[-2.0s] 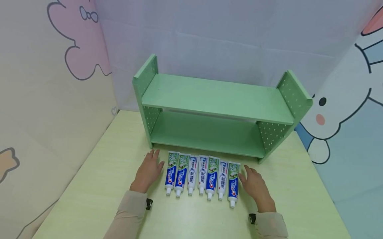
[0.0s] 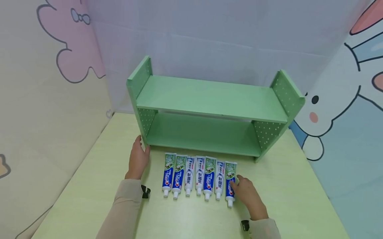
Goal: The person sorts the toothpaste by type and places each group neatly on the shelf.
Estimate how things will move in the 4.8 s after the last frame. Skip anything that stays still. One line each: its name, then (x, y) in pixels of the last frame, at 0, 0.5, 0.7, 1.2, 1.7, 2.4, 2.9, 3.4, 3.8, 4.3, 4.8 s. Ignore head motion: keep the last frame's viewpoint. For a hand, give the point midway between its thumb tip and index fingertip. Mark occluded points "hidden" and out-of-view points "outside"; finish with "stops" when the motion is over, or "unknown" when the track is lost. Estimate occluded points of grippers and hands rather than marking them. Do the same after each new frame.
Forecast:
green and blue toothpaste tube: (230, 183) (230, 183) (230, 183) (230, 183) (229, 184) (231, 185) (233, 185) (235, 184) (236, 179) (237, 172) (240, 160)
right hand: (234, 179) (232, 180) (232, 180) (231, 180) (231, 180) (233, 180) (234, 181) (236, 180) (237, 176) (238, 169) (241, 158)

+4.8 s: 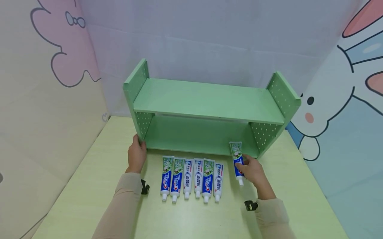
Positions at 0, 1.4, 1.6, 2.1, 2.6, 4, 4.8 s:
green and blue toothpaste tube: (238, 162) (238, 145) (238, 144) (238, 142) stops
right hand: (239, 160) (240, 142) (240, 141) (240, 139) (240, 138) (239, 137) (242, 137)

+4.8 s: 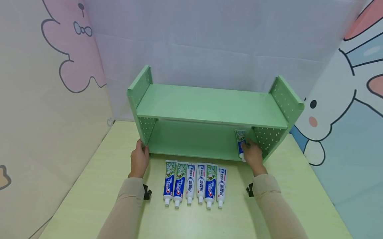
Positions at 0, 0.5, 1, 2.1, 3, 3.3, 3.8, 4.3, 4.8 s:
right hand: (245, 140) (247, 142) (245, 145) (232, 161) (227, 174) (225, 177) (223, 182) (221, 186) (222, 185)

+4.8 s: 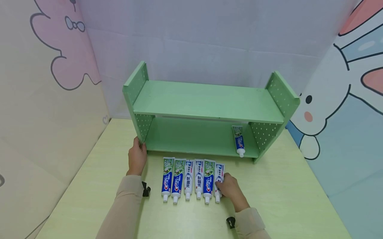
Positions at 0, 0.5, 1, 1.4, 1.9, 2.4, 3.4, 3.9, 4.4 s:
white toothpaste tube: (218, 183) (219, 182) (220, 180) (221, 180) (226, 180) (229, 176) (234, 166) (240, 154) (249, 138)
right hand: (219, 181) (220, 179) (222, 177) (223, 176) (227, 176) (230, 173) (234, 162) (240, 151) (249, 134)

